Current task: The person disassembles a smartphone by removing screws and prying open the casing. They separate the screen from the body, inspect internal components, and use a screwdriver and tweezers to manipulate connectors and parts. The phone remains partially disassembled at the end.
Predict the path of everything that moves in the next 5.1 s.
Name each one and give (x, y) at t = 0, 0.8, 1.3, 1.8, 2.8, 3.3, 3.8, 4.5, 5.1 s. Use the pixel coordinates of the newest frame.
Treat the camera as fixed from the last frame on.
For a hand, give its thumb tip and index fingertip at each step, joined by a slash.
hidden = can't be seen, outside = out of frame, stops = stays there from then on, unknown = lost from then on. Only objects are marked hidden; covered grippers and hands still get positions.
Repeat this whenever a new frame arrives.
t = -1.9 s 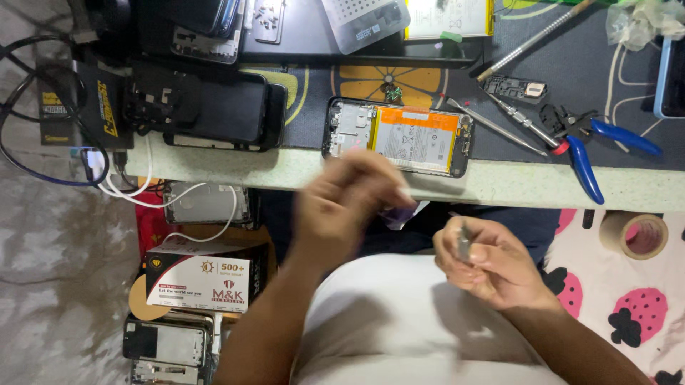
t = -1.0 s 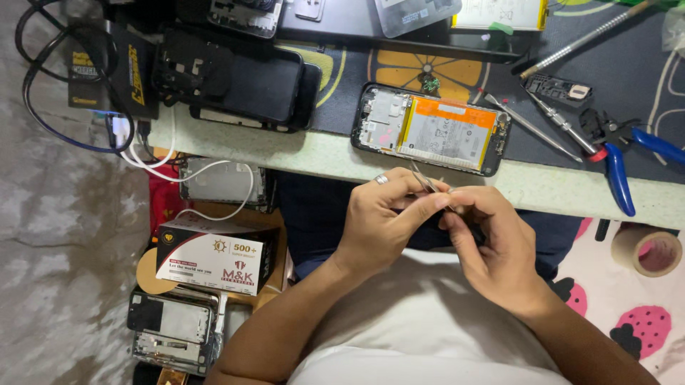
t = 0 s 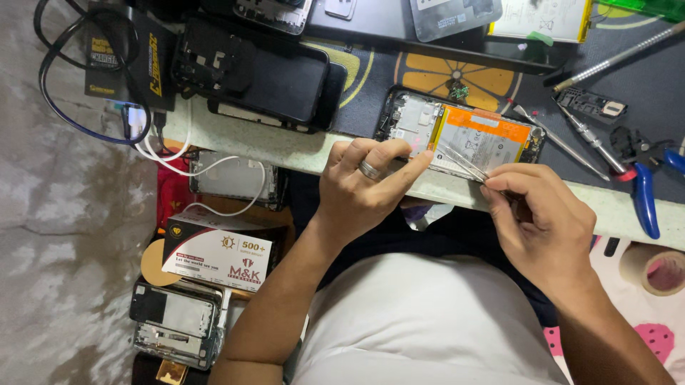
right hand: (490, 188)/(496, 179) (485, 187)/(493, 181) (484, 187)/(492, 181) (484, 188)/(490, 184) (485, 192)/(489, 188) (483, 195)/(488, 191) (485, 187)/(490, 182) (485, 189)/(490, 185) (483, 195)/(488, 191)

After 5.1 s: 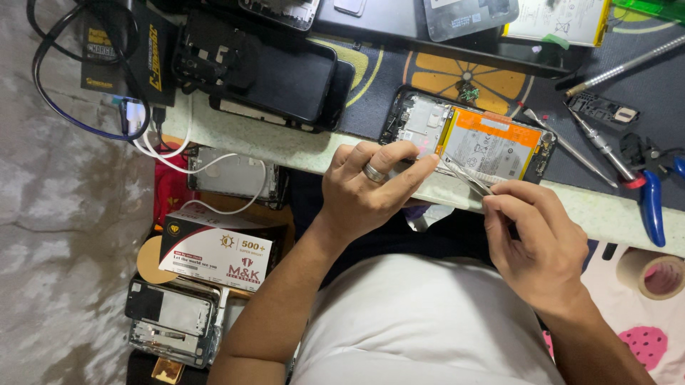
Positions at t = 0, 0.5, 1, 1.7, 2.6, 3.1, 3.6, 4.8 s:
metal tweezers: (478, 184) (478, 177) (478, 176) (479, 177) (480, 178) (480, 180) (555, 167) (607, 130)
phone screen assembly with battery: (472, 136) (472, 136) (472, 136) (472, 136) (472, 136) (472, 136) (472, 136) (500, 147)
left hand: (425, 170)/(433, 158) (423, 170)/(433, 159) (424, 170)/(433, 158) (422, 169)/(433, 159) (423, 171)/(434, 160) (426, 171)/(433, 161) (421, 168)/(425, 149) (412, 153)/(386, 87)
right hand: (488, 200)/(493, 197) (491, 195)/(498, 193) (490, 192)/(495, 190) (490, 193)/(496, 190) (490, 194)/(496, 192) (490, 196)/(496, 193) (537, 180)/(555, 169) (571, 157)/(578, 145)

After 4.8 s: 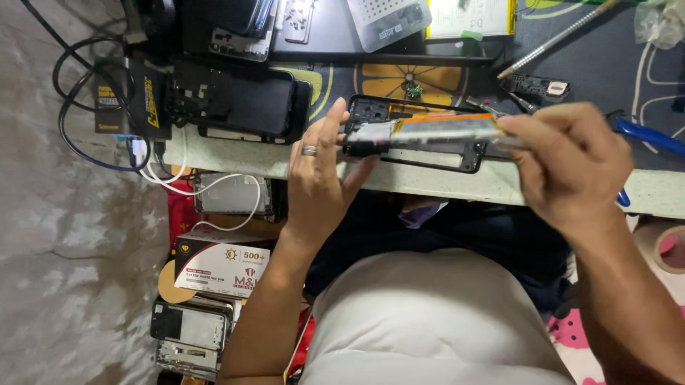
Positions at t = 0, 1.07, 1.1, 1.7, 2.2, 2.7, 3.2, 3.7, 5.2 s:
metal tweezers: (527, 106) (512, 104) (514, 102) (676, 31) (594, 100) (609, 68) stops
phone screen assembly with battery: (430, 134) (444, 190) (446, 190) (426, 154) (411, 157) (407, 171) (403, 177) (407, 182) (407, 188)
silver craft knife: (560, 47) (560, 47) (560, 47) (560, 47) (560, 47) (550, 49) (676, 46) (569, 132) (535, 142)
left hand: (377, 154)/(339, 102) (425, 143)/(478, 155) (430, 152)/(479, 156) (393, 127)/(442, 99) (385, 117)/(422, 83) (389, 124)/(423, 83) (390, 126)/(428, 89) (394, 131)/(438, 105) (400, 138)/(444, 110)
right hand: (514, 136)/(513, 123) (496, 130)/(486, 138) (500, 126)/(491, 133) (615, 88)/(630, 56) (597, 73)/(614, 51) (602, 42)/(598, 33) (632, 51)/(629, 49) (495, 121)/(508, 120) (465, 126)/(475, 118)

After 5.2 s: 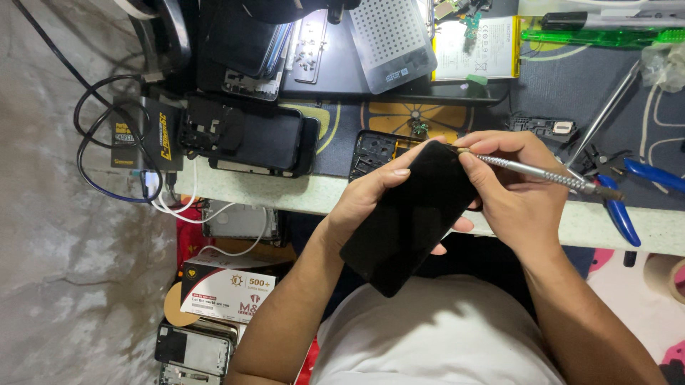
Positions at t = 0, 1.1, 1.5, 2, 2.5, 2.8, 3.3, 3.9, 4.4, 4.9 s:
phone screen assembly with battery: (411, 218) (409, 215) (410, 215) (408, 213) (409, 213) (410, 212) (411, 213) (411, 214) (417, 212) (421, 196)
silver craft knife: (538, 173) (535, 175) (537, 170) (535, 174) (554, 182) (563, 183) (573, 188) (581, 193) (588, 183) (543, 228)
left hand: (405, 169)/(448, 142) (403, 167)/(442, 137) (404, 167)/(444, 136) (403, 164)/(440, 135) (402, 163)/(442, 133) (400, 163)/(440, 131) (401, 165)/(437, 129) (402, 166)/(436, 131) (389, 163)/(415, 122) (360, 155)/(447, 145)
right hand: (469, 157)/(479, 150) (465, 154)/(474, 148) (467, 153)/(478, 148) (469, 157)/(479, 150) (484, 163)/(494, 156) (489, 167)/(501, 159) (500, 173)/(513, 166) (504, 176)/(520, 171) (514, 161)/(528, 160) (477, 196)/(490, 189)

